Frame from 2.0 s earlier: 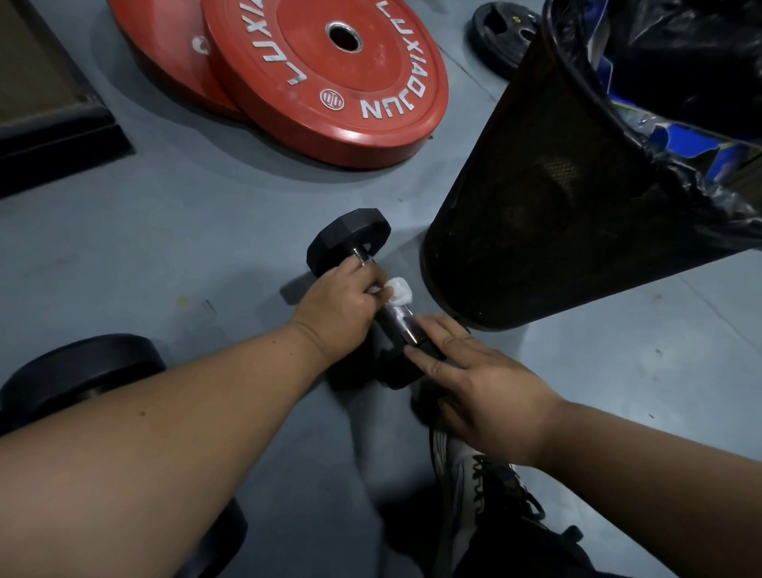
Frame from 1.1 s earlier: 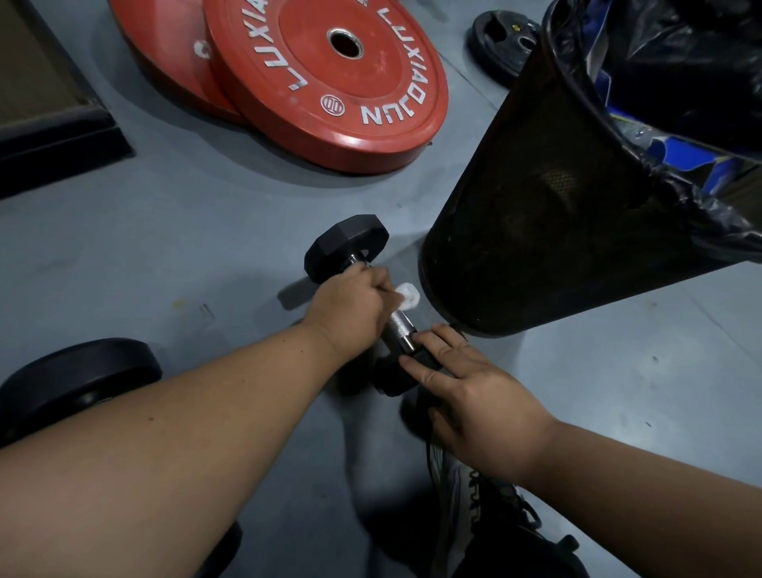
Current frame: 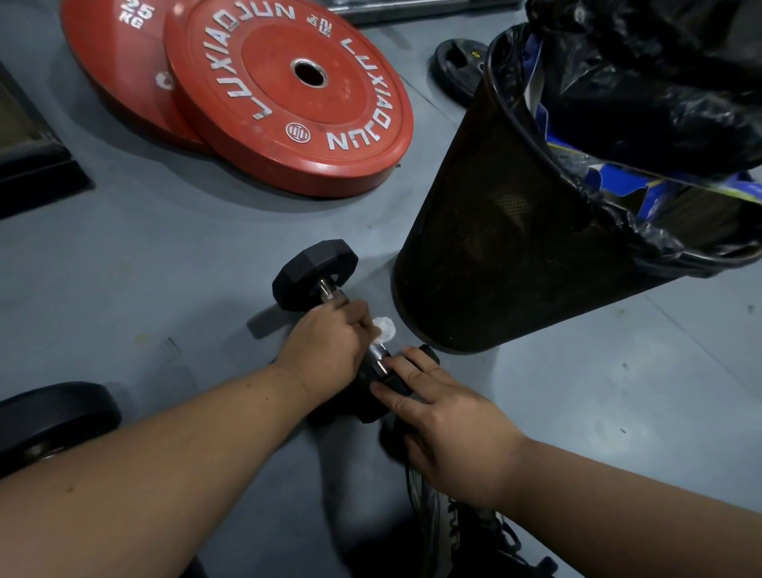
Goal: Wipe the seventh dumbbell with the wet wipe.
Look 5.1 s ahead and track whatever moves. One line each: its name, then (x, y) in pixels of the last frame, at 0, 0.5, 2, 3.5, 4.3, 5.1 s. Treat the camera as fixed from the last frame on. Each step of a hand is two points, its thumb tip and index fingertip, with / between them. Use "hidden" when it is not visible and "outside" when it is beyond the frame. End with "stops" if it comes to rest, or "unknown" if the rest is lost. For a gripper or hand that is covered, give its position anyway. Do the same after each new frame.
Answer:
small black dumbbell with chrome handle: (355, 328) (355, 328) (358, 328) (335, 339) stops
white wet wipe: (382, 329) (393, 341) (372, 312) (375, 351) (349, 318) (350, 320)
left hand: (369, 336)/(370, 341) (380, 344)/(379, 352) (360, 323)/(366, 324) (358, 359)/(357, 362) (334, 329)/(338, 330) (330, 333)/(336, 332)
right hand: (410, 429)/(375, 380) (408, 431)/(371, 380) (413, 431)/(375, 383) (385, 466)/(346, 421) (382, 462)/(344, 419) (378, 463)/(340, 417)

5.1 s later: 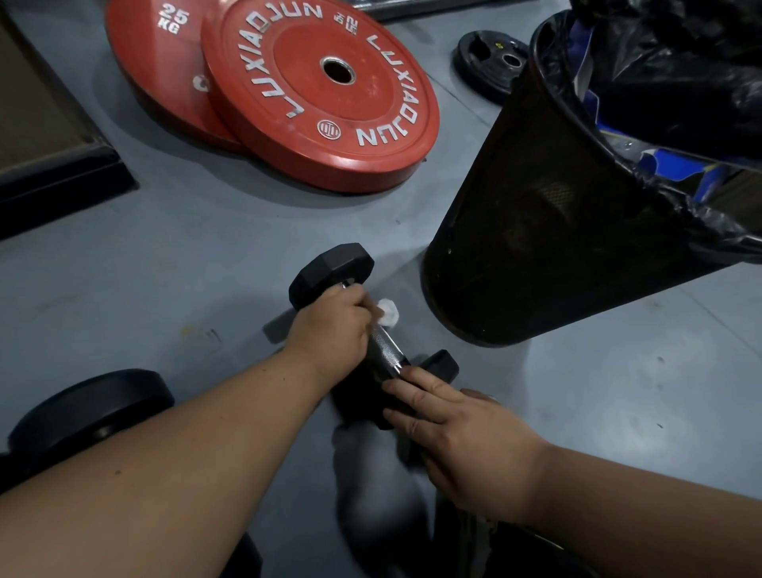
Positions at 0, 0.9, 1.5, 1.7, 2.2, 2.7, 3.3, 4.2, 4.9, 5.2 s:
small black dumbbell with chrome handle: (373, 331) (372, 334) (373, 334) (373, 333) (375, 333) (372, 333) (369, 337) (352, 347) stops
white wet wipe: (386, 312) (403, 344) (401, 348) (409, 350) (383, 314) (409, 356) (371, 315) (361, 325) (387, 365) (352, 316)
left hand: (367, 325)/(372, 324) (383, 348)/(376, 350) (388, 358)/(392, 350) (391, 358)/(392, 359) (368, 324)/(374, 325) (396, 368)/(402, 364) (357, 325)/(365, 318) (349, 334)/(359, 328) (369, 372)/(384, 367) (344, 323)/(351, 316)
right hand: (421, 450)/(381, 406) (432, 434)/(396, 397) (434, 435)/(396, 396) (435, 435)/(397, 396) (444, 428)/(402, 397) (452, 431)/(415, 383) (442, 446)/(402, 400) (429, 466)/(382, 427) (419, 463)/(381, 427) (427, 464)/(383, 428)

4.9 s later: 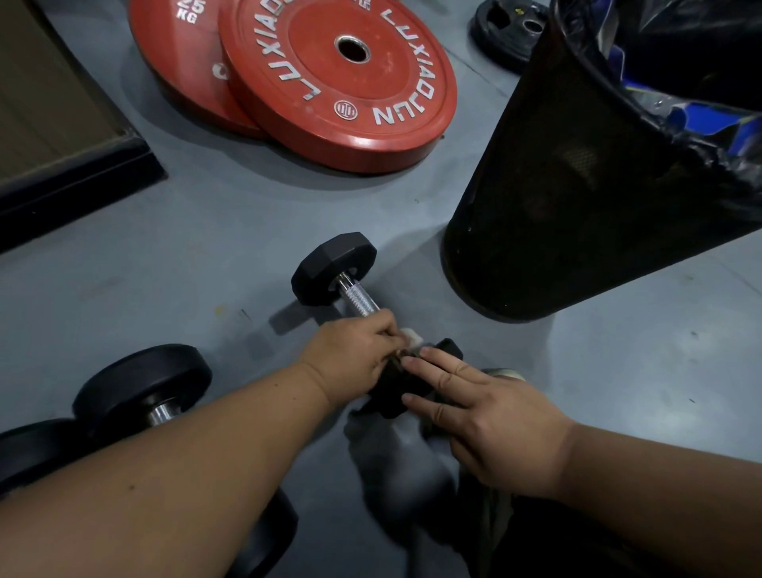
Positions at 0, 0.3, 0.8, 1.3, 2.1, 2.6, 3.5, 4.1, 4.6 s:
small black dumbbell with chrome handle: (376, 322) (376, 320) (376, 321) (376, 322) (376, 322) (375, 323) (372, 324) (368, 328) (362, 331)
white wet wipe: (410, 338) (374, 291) (411, 340) (380, 297) (404, 326) (381, 301) (402, 335) (389, 328) (382, 327)
left hand: (392, 345)/(406, 340) (367, 298)/(373, 292) (395, 353)/(413, 349) (368, 300)/(381, 291) (392, 332)/(407, 325) (368, 307)/(379, 295) (389, 341)/(400, 337) (372, 333)/(386, 328) (365, 328)/(373, 324)
right hand: (442, 429)/(404, 396) (450, 430)/(407, 397) (448, 426)/(405, 396) (449, 428)/(405, 398) (455, 429)/(407, 398) (458, 422)/(409, 393) (449, 427)/(405, 399) (448, 433)/(398, 410) (440, 441)/(389, 418)

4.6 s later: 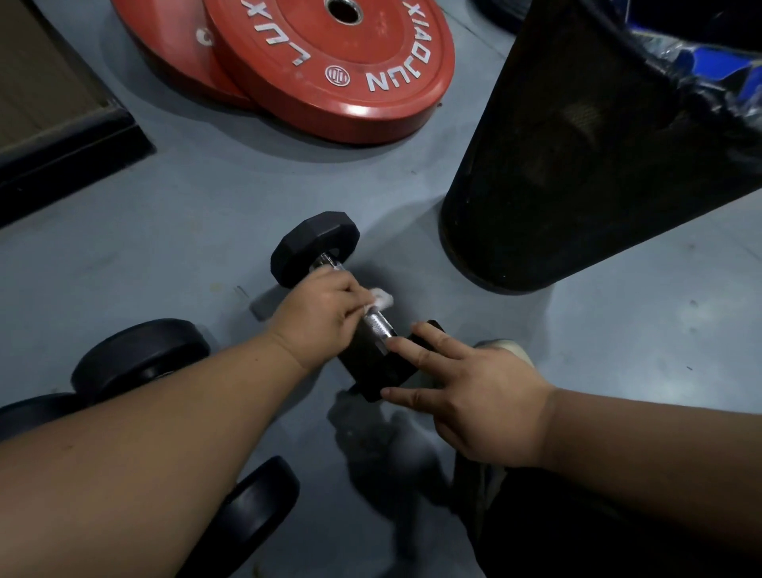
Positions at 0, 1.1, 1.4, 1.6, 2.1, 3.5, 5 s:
small black dumbbell with chrome handle: (358, 303) (354, 308) (352, 307) (352, 308) (350, 308) (348, 313) (328, 327)
white wet wipe: (379, 299) (357, 286) (357, 288) (390, 333) (351, 278) (357, 298) (348, 318)
left hand: (362, 300)/(369, 296) (340, 286)/(350, 282) (346, 293)/(355, 288) (378, 338)/(383, 338) (339, 287)/(344, 283) (344, 299)/(354, 295) (351, 329)/(351, 329)
right hand: (437, 409)/(387, 388) (433, 415)/(383, 398) (444, 403)/(390, 362) (446, 405)/(389, 364) (446, 402)/(387, 366) (448, 409)/(389, 375) (428, 423)/(366, 404)

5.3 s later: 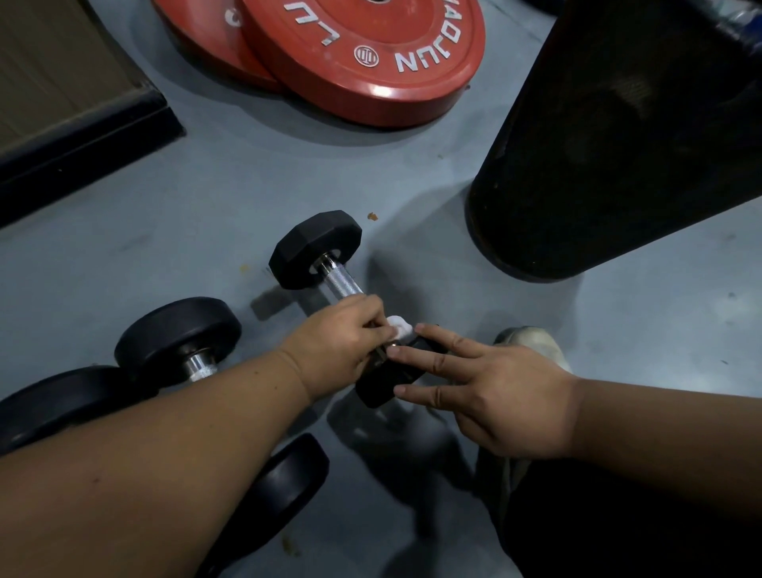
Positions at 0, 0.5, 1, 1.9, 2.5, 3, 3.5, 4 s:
small black dumbbell with chrome handle: (360, 307) (359, 306) (357, 307) (353, 312) (343, 317) (338, 324) stops
white wet wipe: (398, 327) (359, 279) (396, 328) (390, 330) (351, 296) (380, 346) (343, 298) (366, 331)
left hand: (382, 330)/(396, 323) (364, 282)/(356, 287) (382, 325)/(397, 323) (371, 334)/(388, 335) (337, 294)/(350, 298) (362, 361)/(366, 365) (326, 306)/(341, 303) (346, 329)/(362, 327)
right hand: (458, 404)/(397, 384) (467, 396)/(411, 348) (466, 391)/(417, 330) (461, 404)/(411, 347) (449, 418)/(390, 373) (442, 417)/(380, 379) (446, 414)/(380, 381) (450, 405)/(385, 378)

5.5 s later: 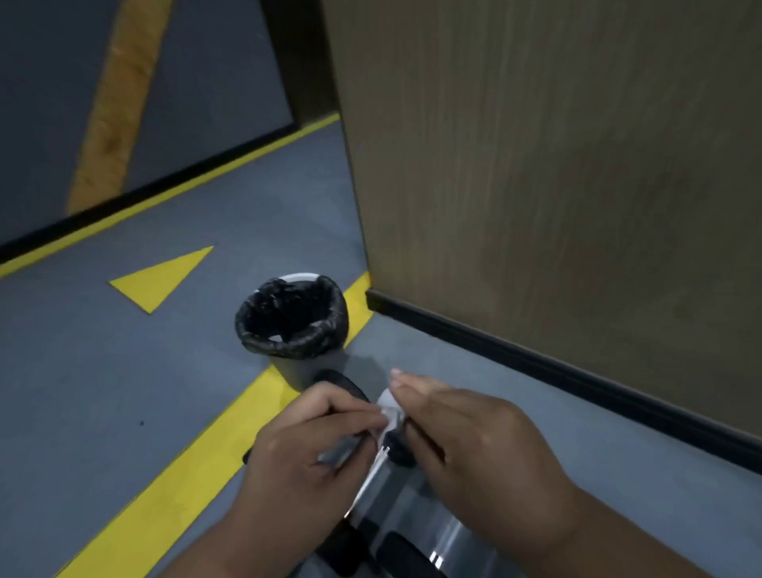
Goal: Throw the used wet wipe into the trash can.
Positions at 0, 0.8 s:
left hand: (362, 424)/(375, 414) (280, 299)/(282, 286)
right hand: (400, 415)/(385, 378) (290, 284)/(281, 245)

